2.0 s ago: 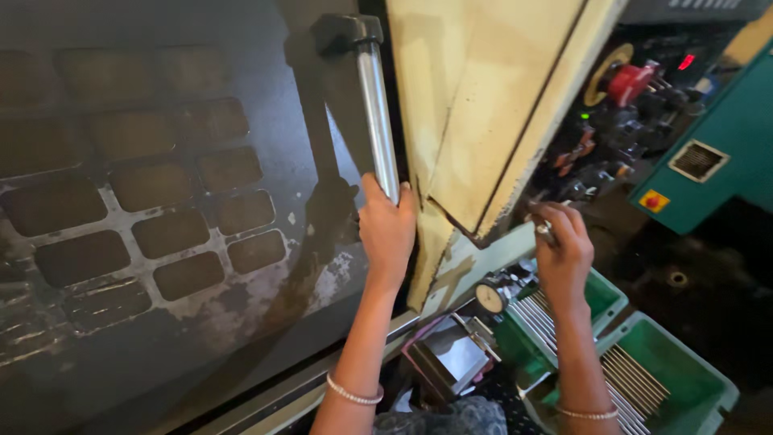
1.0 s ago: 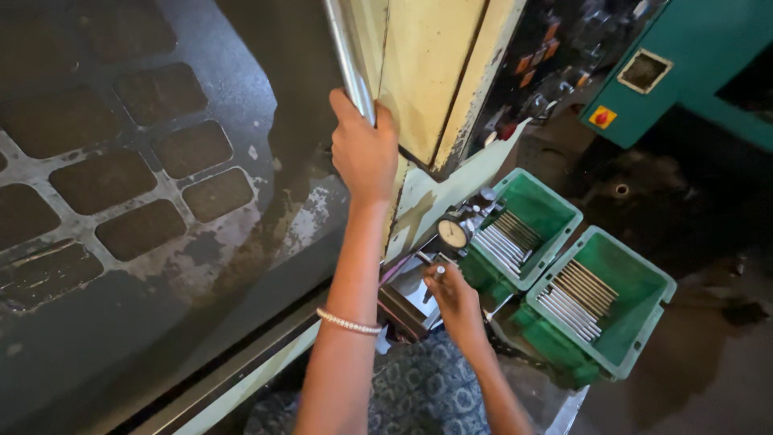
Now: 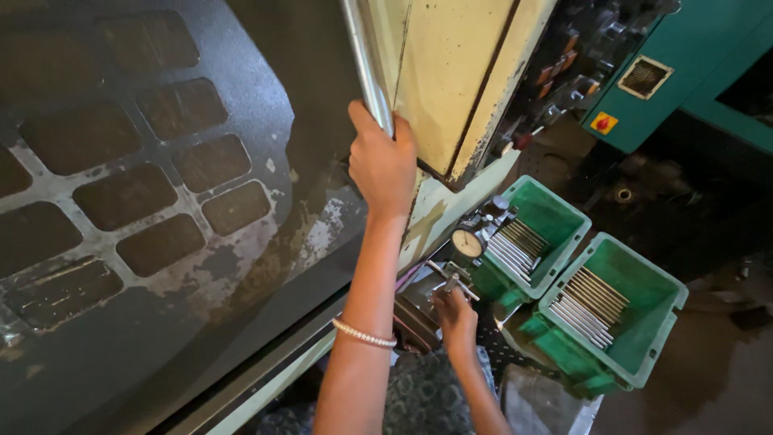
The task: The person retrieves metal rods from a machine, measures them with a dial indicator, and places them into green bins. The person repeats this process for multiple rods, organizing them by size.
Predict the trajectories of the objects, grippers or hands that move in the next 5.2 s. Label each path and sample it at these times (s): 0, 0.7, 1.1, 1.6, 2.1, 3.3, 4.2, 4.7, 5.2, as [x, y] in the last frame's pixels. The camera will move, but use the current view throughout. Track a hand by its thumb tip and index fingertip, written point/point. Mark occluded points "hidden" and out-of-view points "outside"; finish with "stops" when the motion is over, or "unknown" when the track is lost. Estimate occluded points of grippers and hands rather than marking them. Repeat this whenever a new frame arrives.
shiny steel rod: [444, 285] [444, 265] [449, 262] [502, 277] [476, 264] [451, 325] [437, 351] [441, 354] [440, 409]
flat metal snap gauge: hidden hidden hidden hidden hidden [440, 354] [432, 368] [431, 366] [405, 373]
left hand: [396, 113]/[372, 108] [400, 104]/[378, 100] [405, 100]/[383, 98] [404, 102]/[383, 99] [405, 104]/[379, 95] [417, 323]/[435, 322] [421, 346]/[432, 367] [422, 349]/[434, 359] [389, 335]/[411, 332]
right hand: [438, 299]/[439, 292] [445, 285]/[447, 276] [451, 282]/[454, 271] [486, 274]/[484, 274] [467, 262]/[476, 266] [445, 345]/[445, 337] [460, 364]/[455, 355] [455, 366]/[449, 365] [432, 409]/[422, 385]

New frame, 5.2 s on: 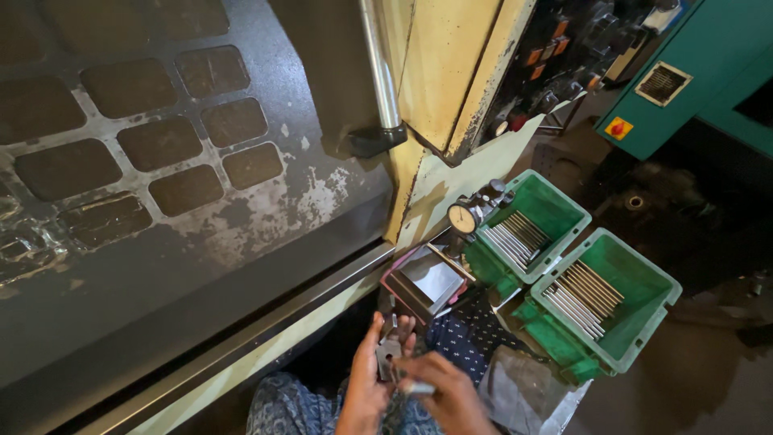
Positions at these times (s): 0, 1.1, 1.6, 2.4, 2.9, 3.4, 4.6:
shiny steel rod: [418, 388] [449, 331] [417, 334] [453, 326] [512, 382] [490, 362] [432, 350]
flat metal snap gauge: [388, 354] [410, 335] [408, 352] [400, 350] [383, 345] [397, 340] [410, 339]
left hand: [375, 317]/[396, 316] [393, 323]/[406, 336] [398, 330]/[407, 334] [389, 323]/[401, 330] [378, 309]/[388, 325] [391, 307]/[400, 320] [390, 301]/[412, 312]
right hand: [411, 387]/[403, 364] [447, 340]/[449, 327] [440, 354]/[437, 336] [437, 343]/[442, 347] [514, 392]/[515, 375] [496, 374]/[497, 355] [426, 361]/[431, 338]

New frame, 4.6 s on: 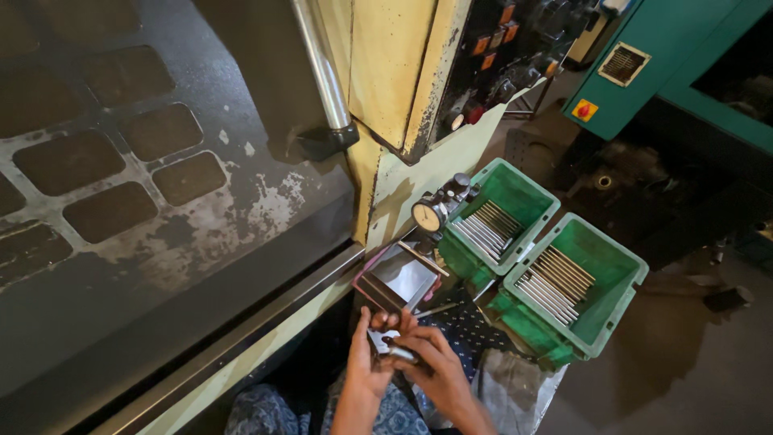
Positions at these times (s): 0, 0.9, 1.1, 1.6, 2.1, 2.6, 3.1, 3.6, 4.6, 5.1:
shiny steel rod: [403, 354] [427, 249] [431, 250] [419, 292] [414, 277] [412, 274] [415, 259] [415, 253] hidden hidden
left hand: [361, 306]/[384, 315] [377, 302]/[391, 299] [377, 302]/[390, 300] [392, 295]/[400, 289] [363, 322]/[369, 312] [347, 333]/[355, 327] [348, 334]/[356, 328] [352, 331]/[360, 325] [391, 321]/[397, 315] [464, 280]/[469, 280]
right hand: [398, 366]/[401, 343] [423, 257]/[432, 253] [419, 254]/[428, 250] [417, 296]/[417, 281] [408, 281]/[413, 274] [403, 286]/[406, 280] [408, 268]/[413, 269] [408, 264]/[413, 263] [467, 234]/[468, 234] [465, 249]/[467, 229]

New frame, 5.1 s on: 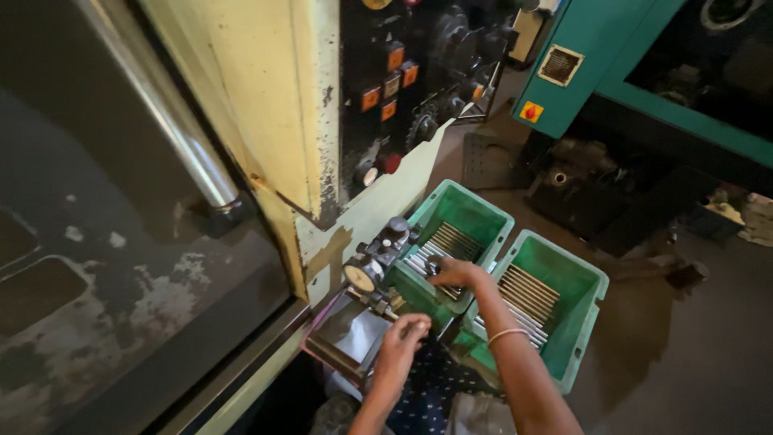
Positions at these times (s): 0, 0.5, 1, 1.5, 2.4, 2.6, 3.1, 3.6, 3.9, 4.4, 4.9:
left hand: [422, 322]/[427, 321] [455, 300]/[435, 279] [448, 290]/[440, 296] stops
right hand: [421, 284]/[422, 259] [419, 271]/[438, 233] [426, 266]/[432, 244] [443, 234]/[441, 225] [441, 249]/[439, 247] [444, 253]/[446, 252] [455, 270]/[456, 268] [469, 213]/[468, 212] [460, 236]/[458, 234] [437, 233]/[441, 235] [453, 238]/[455, 244]

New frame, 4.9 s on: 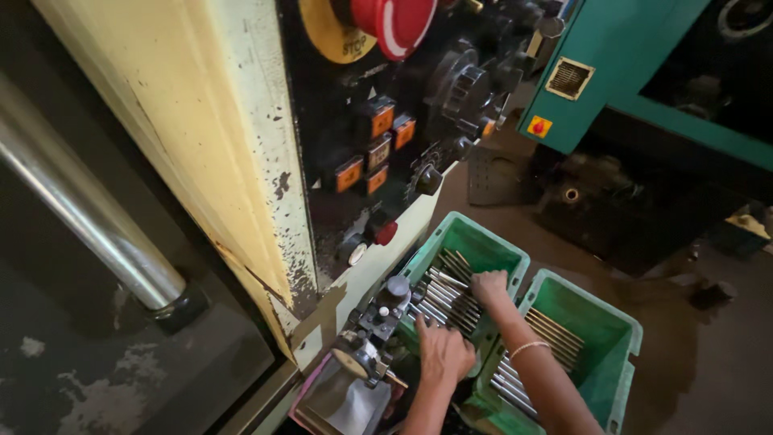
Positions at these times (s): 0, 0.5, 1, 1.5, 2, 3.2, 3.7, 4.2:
bunch of steel rods: hidden hidden hidden hidden hidden [531, 357] [550, 353] [548, 370]
left hand: [467, 338]/[453, 342] [466, 340]/[452, 341] [465, 336]/[452, 333] [540, 390]/[539, 372] [537, 392]/[528, 386] [541, 390]/[531, 384] [489, 419]/[494, 407] [492, 412]/[498, 400]
right hand: [471, 274]/[473, 280] [469, 272]/[469, 274] [541, 321]/[543, 312] [522, 358]/[546, 308] [529, 364]/[546, 310] [508, 348]/[540, 333] [532, 326]/[529, 332] [531, 347]/[537, 350]

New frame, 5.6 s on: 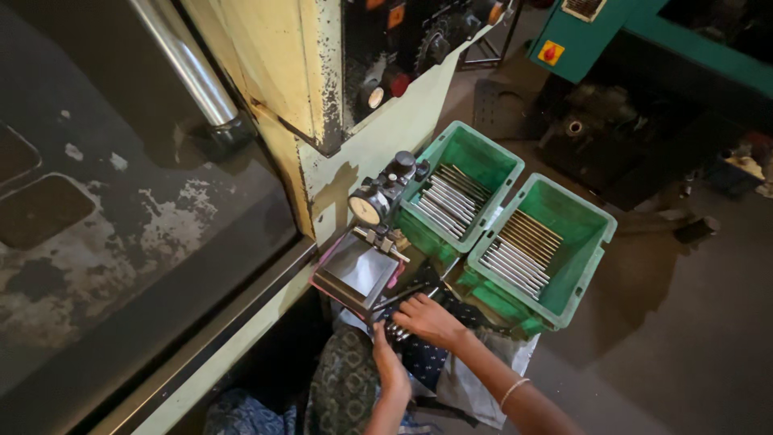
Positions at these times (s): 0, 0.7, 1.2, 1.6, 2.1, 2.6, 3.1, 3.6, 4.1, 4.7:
bunch of steel rods: [403, 324] [394, 312] [416, 322] [419, 330] [424, 322] [407, 317] [416, 297] [417, 306] stops
left hand: [374, 318]/[386, 308] [383, 322]/[375, 332] [385, 309]/[381, 323] [382, 317]/[380, 323] [376, 312]/[380, 324] [405, 328]/[392, 314] [413, 337]/[401, 306] [441, 327]/[438, 300] [511, 313]/[503, 273] [504, 315]/[503, 274]
right hand: [407, 326]/[402, 319] [400, 313]/[390, 301] [420, 316]/[409, 304] [421, 330]/[409, 317] [427, 319]/[412, 309] [408, 319]/[395, 309] [421, 341]/[400, 303] [519, 266]/[547, 231] [508, 291]/[540, 236] [507, 287]/[529, 249]

